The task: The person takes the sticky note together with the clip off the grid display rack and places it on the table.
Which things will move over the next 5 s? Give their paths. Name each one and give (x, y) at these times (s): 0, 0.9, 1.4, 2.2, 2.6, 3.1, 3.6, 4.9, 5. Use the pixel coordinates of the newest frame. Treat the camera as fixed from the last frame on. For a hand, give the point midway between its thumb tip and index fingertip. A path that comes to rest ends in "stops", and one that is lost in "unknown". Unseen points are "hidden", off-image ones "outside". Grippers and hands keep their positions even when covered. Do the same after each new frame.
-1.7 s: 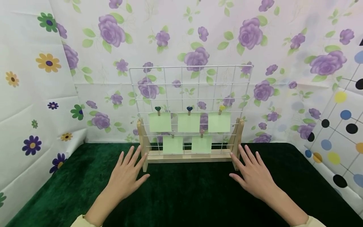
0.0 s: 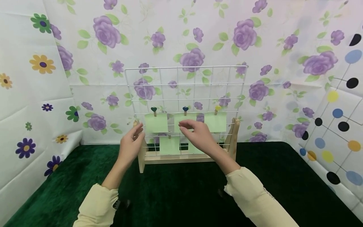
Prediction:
light green sticky note: (156, 123) (156, 123) (156, 123) (157, 124) (156, 123) (156, 123) (157, 124) (146, 145) (146, 145)
wooden clip with green heart: (154, 111) (154, 111) (154, 111) (153, 109) (154, 109) (154, 109) (152, 106) (167, 121) (169, 123)
left hand: (143, 127) (142, 123) (143, 121) (145, 120) (146, 119) (146, 119) (146, 121) (138, 133) (137, 134)
right hand: (177, 125) (159, 110) (154, 106) (150, 109) (151, 109) (152, 109) (150, 106) (164, 121) (165, 123)

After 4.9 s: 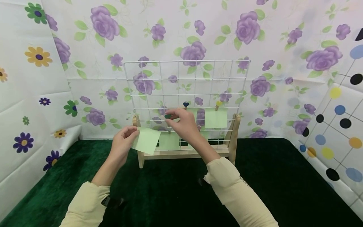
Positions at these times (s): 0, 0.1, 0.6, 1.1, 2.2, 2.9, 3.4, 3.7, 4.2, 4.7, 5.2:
light green sticky note: (146, 141) (146, 141) (141, 153) (133, 161) (120, 173) (119, 175) (118, 176) (118, 177) (119, 179) stops
wooden clip with green heart: (167, 117) (169, 119) (185, 136) (215, 148) (244, 168) stops
left hand: (138, 129) (137, 130) (132, 141) (122, 151) (110, 162) (110, 165) (108, 166) (107, 168) (108, 168) (107, 163) (115, 157)
right hand: (164, 117) (165, 119) (181, 134) (209, 146) (237, 161) (240, 163) (240, 164) (240, 163) (240, 163) (243, 158) (240, 145)

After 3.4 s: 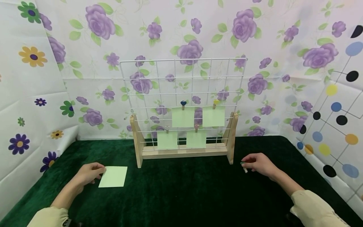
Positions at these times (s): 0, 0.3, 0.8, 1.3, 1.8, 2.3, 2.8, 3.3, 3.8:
left hand: (105, 167) (105, 168) (106, 168) (105, 163) (112, 157) (129, 152) (143, 139) (159, 126) (167, 119)
right hand: (238, 162) (238, 162) (238, 161) (241, 156) (238, 144) (227, 135) (213, 127) (199, 116) (187, 106)

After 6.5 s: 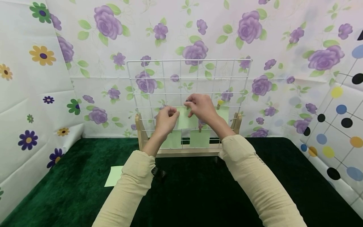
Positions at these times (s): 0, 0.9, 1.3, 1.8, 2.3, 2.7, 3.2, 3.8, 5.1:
light green sticky note: (187, 119) (184, 124) (181, 127) (178, 135) (167, 148) (161, 158) (151, 164) (145, 170) (143, 173)
wooden clip with blue heart: (187, 104) (188, 103) (191, 109) (200, 123) (213, 139) (226, 149) (241, 156) (252, 163) (254, 167)
left hand: (176, 112) (173, 117) (170, 120) (166, 127) (156, 140) (151, 148) (141, 155) (134, 160) (132, 165)
right hand: (183, 104) (183, 104) (187, 111) (195, 123) (209, 137) (221, 145) (235, 150) (246, 157) (247, 162)

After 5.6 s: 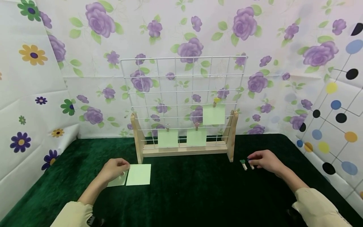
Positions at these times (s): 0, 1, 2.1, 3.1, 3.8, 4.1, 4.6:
left hand: (128, 164) (135, 162) (153, 148) (188, 126) (197, 114) (200, 113) (202, 111)
right hand: (244, 159) (248, 146) (241, 127) (224, 106) (215, 101) (213, 98) (210, 101)

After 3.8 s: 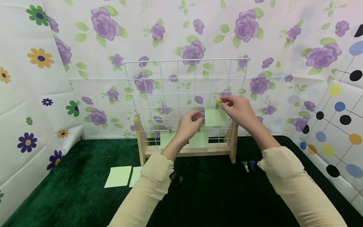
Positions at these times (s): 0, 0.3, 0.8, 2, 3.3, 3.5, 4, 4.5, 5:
light green sticky note: (216, 116) (216, 116) (216, 117) (215, 117) (211, 126) (208, 128) (195, 137) (181, 150) (170, 159)
wooden clip with yellow heart: (218, 103) (217, 103) (218, 102) (218, 102) (219, 105) (220, 109) (226, 124) (233, 139) (240, 149)
left hand: (199, 116) (202, 114) (204, 113) (204, 112) (198, 118) (195, 120) (183, 129) (170, 140) (160, 150)
right hand: (217, 102) (215, 100) (212, 102) (212, 103) (213, 107) (215, 111) (220, 124) (227, 138) (235, 147)

